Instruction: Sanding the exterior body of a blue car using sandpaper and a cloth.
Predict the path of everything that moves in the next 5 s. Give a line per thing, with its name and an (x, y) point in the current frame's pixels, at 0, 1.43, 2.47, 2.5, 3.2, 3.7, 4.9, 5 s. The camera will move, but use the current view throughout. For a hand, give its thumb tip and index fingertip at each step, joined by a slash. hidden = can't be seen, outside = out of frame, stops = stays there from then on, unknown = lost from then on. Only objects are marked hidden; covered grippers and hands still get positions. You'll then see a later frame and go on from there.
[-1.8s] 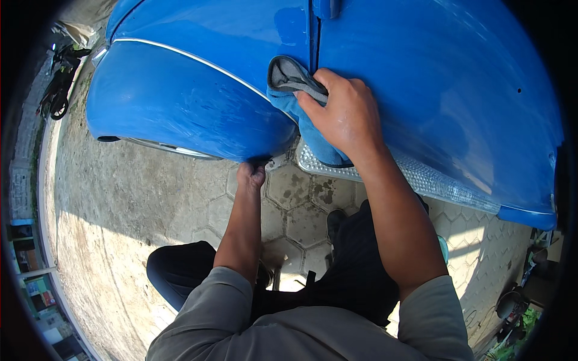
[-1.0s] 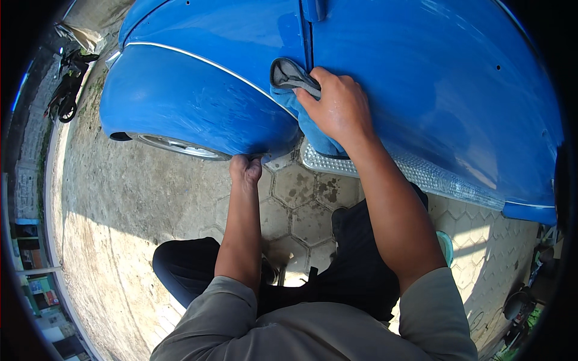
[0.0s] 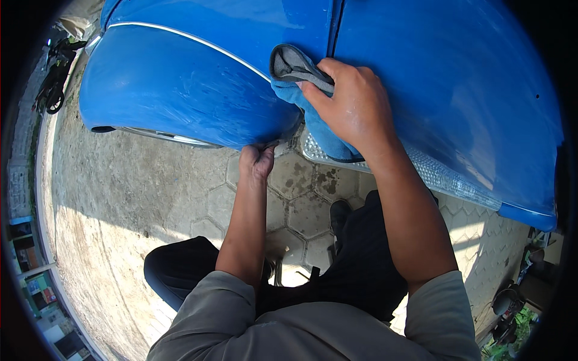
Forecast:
blue and gray microfiber cloth: (303, 99) (299, 96) (296, 97) (296, 98) (304, 99) (298, 104) (261, 163) (266, 151)
folded gray sandpaper: (266, 144) (289, 139) (280, 139) (279, 138) (196, 97) hidden (266, 111) (277, 98)
left hand: (256, 134)/(263, 126) (280, 136)/(281, 125) (270, 138)/(272, 126) (268, 139)/(270, 128) (195, 112)/(199, 81) (220, 130)/(242, 105) (232, 146)/(219, 116) (235, 151)/(226, 122)
right hand: (304, 85)/(320, 72) (301, 86)/(316, 78) (300, 85)/(314, 77) (301, 86)/(314, 77) (310, 87)/(326, 79) (304, 91)/(320, 86) (256, 142)/(249, 133) (262, 135)/(255, 125)

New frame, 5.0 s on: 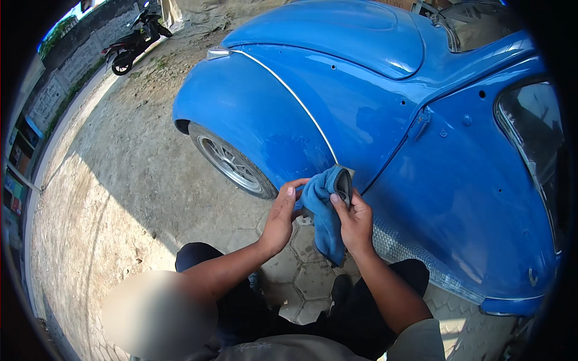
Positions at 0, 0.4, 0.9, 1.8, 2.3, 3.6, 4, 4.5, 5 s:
blue and gray microfiber cloth: (325, 209) (305, 193) (220, 165) (256, 300) (254, 308) (246, 309) stops
folded gray sandpaper: (348, 178) (387, 179) (417, 325) (405, 334) (411, 340) (282, 154) (251, 125) (249, 127) (235, 112)
left hand: (311, 200)/(308, 180) (293, 191)/(296, 175) (214, 155)/(217, 150) (248, 321)/(247, 289) (250, 321)/(232, 298) (233, 138)/(235, 142) (214, 136)/(229, 134) stops
right hand: (331, 197)/(327, 190) (388, 191)/(390, 182) (417, 321)/(429, 319) (412, 328)/(416, 330) (418, 332)/(422, 337) (284, 163)/(267, 145) (257, 147)/(240, 134) (256, 147)/(239, 134) (248, 131)/(231, 114)

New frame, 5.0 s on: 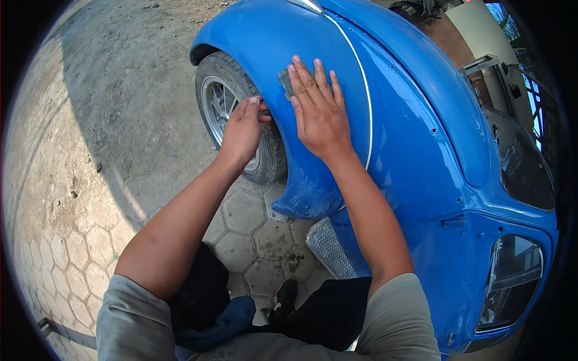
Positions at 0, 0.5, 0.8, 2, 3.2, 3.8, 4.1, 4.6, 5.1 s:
folded gray sandpaper: (296, 83) (307, 154) (312, 149) (336, 127) (320, 171) (319, 161) (322, 183) (363, 220) (362, 217)
left hand: (254, 97)/(265, 99) (258, 98)/(256, 93) (258, 107)/(251, 99) (251, 104)/(247, 95) (241, 98)/(241, 89) (249, 104)/(241, 87) (257, 104)/(247, 80) (330, 135)/(342, 100) (271, 242)/(288, 229)
right hand: (297, 113)/(291, 82) (307, 169)/(287, 149) (308, 187)/(296, 168) (322, 134)/(342, 107) (302, 177)/(288, 155) (306, 172)/(292, 151) (319, 197)/(308, 184) (382, 214)/(369, 197) (376, 210)/(365, 193)

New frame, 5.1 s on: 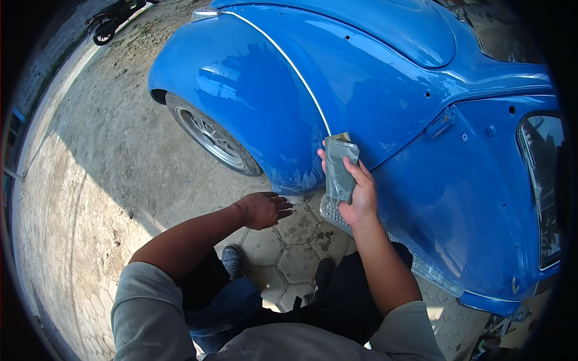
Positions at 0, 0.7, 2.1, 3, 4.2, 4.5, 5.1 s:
folded gray sandpaper: (340, 168) (334, 171) (283, 140) (281, 134) (276, 122) (278, 143) (277, 123)
left hand: (276, 224)/(291, 207) (265, 183)/(277, 141) (247, 144)/(243, 82) stops
right hand: (350, 154)/(335, 142) (345, 153)/(327, 147) (278, 153)/(275, 127) (276, 149)/(278, 124) (275, 147)/(276, 122) (273, 156)/(275, 130) (272, 146)/(276, 119)

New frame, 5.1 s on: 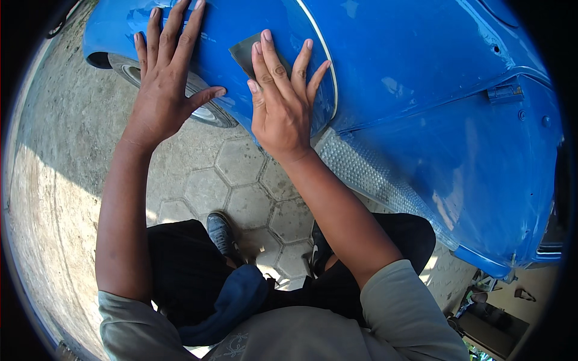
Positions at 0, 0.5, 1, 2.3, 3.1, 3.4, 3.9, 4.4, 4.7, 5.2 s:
blue and gray microfiber cloth: (235, 301) (235, 301) (235, 301) (235, 301) (235, 301) (235, 301) (235, 301) (249, 290) (242, 289) (78, 150)
folded gray sandpaper: (254, 57) (254, 92) (259, 80) (254, 61) (253, 74) (265, 88) (277, 88) (261, 71) (266, 83) (285, 93)
left hand: (212, 91)/(202, 3) (222, 83)/outside (216, 88)/(206, 2) (220, 85)/(211, 4) (219, 84)/(210, 3) (220, 85)/(211, 2) (215, 87)/(209, 4) (255, 319)/(258, 284) (230, 314)/(233, 288) (39, 158)/(43, 131)
right hand: (249, 91)/(252, 52) (245, 108)/(246, 69) (253, 101)/(256, 63) (256, 92)/(255, 57) (253, 97)/(245, 62) (257, 106)/(252, 73) (274, 102)/(260, 70) (268, 90)/(251, 62) (268, 92)/(247, 67) (293, 114)/(275, 82)

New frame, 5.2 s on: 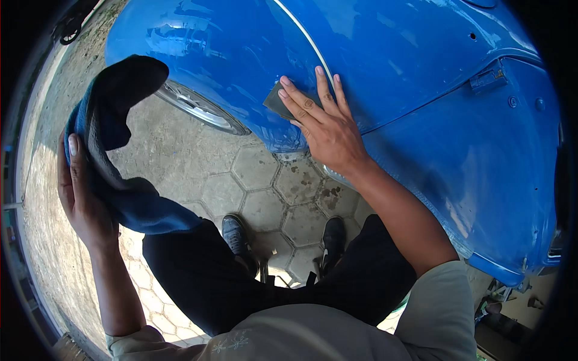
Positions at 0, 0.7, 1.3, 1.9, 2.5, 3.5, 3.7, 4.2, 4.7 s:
blue and gray microfiber cloth: (104, 149) (288, 108) (305, 87) (195, 60) hidden (187, 49) (185, 53) (191, 21) (260, 126)
folded gray sandpaper: (288, 102) (305, 200) (323, 182) (337, 164) (335, 168) (295, 59) (258, 64) (268, 82) (335, 132)
left hand: (69, 151)/(72, 130) (282, 129)/(312, 110) (269, 102)/(300, 83) (179, 70)/(201, 16) (243, 126)/(237, 60) (193, 12)/outside (195, 23)/outside (204, 19)/outside (276, 142)/(264, 130)
right hand: (297, 121)/(278, 92) (322, 203)/(313, 199) (328, 183)/(333, 186) (340, 164)/(351, 174) (337, 167)/(353, 174) (300, 85)/(294, 57) (270, 89)/(252, 62) (292, 100)/(277, 83) (366, 119)/(332, 108)

